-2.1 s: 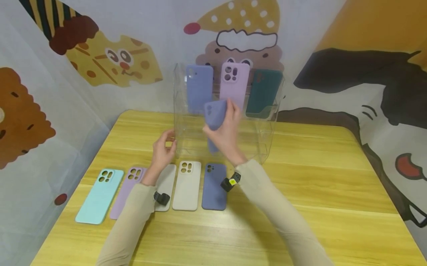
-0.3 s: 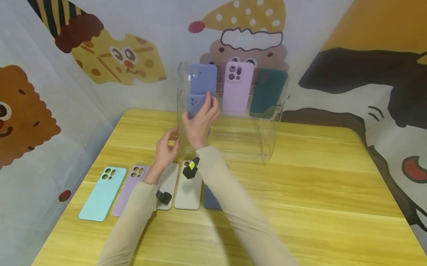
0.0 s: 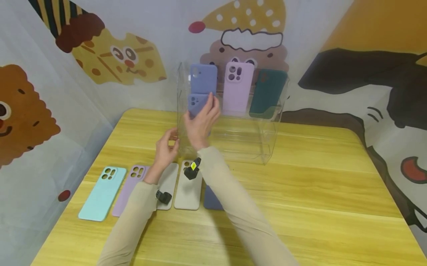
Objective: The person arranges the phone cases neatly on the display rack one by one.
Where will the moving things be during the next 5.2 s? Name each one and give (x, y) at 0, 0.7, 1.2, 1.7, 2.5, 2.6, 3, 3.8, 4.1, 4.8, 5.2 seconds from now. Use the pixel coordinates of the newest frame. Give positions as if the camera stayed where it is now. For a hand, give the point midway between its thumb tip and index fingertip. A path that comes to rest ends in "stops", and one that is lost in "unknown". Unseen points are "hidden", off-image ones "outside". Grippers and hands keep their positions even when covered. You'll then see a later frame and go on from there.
periwinkle blue phone case: (211, 193) (211, 193) (211, 193) (211, 193) (211, 193) (211, 193) (211, 193) (220, 186) (222, 187) (219, 184) (218, 168)
right hand: (201, 101) (208, 110) (210, 129) (214, 147) (216, 166) (216, 166) (215, 167) (214, 173) (217, 173) (214, 167) (216, 151)

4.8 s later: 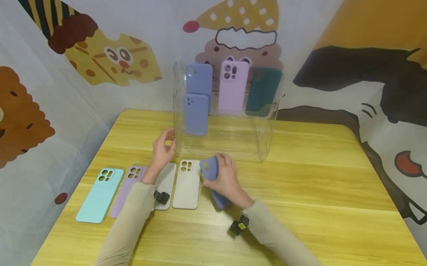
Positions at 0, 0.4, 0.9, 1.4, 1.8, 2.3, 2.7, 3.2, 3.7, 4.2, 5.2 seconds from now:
periwinkle blue phone case: (216, 182) (215, 165) (222, 132) (228, 108) (227, 108) (225, 112) stops
right hand: (211, 166) (213, 150) (224, 115) (232, 92) (231, 92) (225, 98) (224, 101) (224, 102) (232, 104) (261, 113) (275, 133)

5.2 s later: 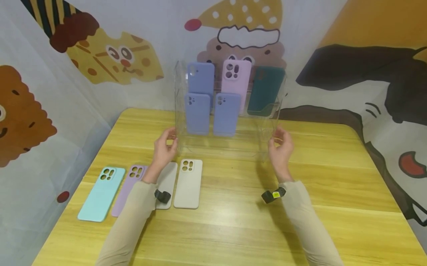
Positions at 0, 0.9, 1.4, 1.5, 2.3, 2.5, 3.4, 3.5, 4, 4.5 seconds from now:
mint green phone case: (101, 194) (101, 194) (101, 194) (101, 194) (103, 195) (104, 194) (118, 179) (123, 175) (149, 161) (166, 158)
left hand: (177, 134) (147, 147) (114, 164) (110, 168) (109, 176) (109, 177) (120, 159) (127, 155) (152, 143) (169, 140)

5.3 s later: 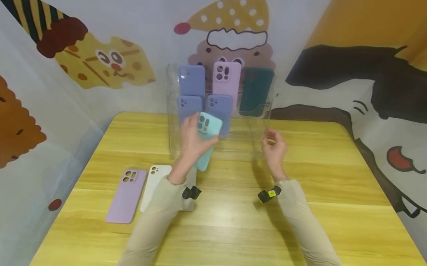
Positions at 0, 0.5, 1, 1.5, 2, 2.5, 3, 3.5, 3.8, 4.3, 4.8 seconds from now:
mint green phone case: (206, 140) (237, 109) (252, 99) (258, 105) (252, 114) (251, 116) stops
left hand: (208, 124) (237, 91) (256, 82) (263, 89) (258, 98) (255, 100) (253, 102) (237, 117) (220, 127) (189, 141) (157, 155)

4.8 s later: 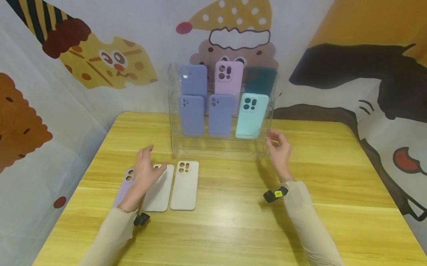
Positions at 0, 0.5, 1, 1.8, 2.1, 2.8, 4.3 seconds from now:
lilac purple phone case: (125, 190) (125, 190) (132, 195) (138, 184) (145, 178) (174, 148) (192, 133)
left hand: (159, 155) (141, 171) (136, 178) (143, 166) (150, 159) (175, 132) (191, 120)

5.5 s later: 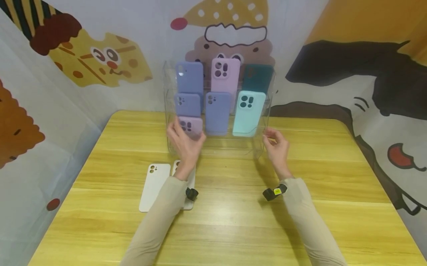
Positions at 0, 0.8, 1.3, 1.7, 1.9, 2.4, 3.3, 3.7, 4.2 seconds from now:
white phone case with small camera cutout: (153, 187) (153, 187) (153, 187) (153, 187) (153, 187) (153, 187) (154, 188) (157, 183) (171, 177)
left hand: (190, 124) (181, 128) (174, 146) (168, 159) (166, 163) (164, 168) (158, 175) (161, 169) (176, 161)

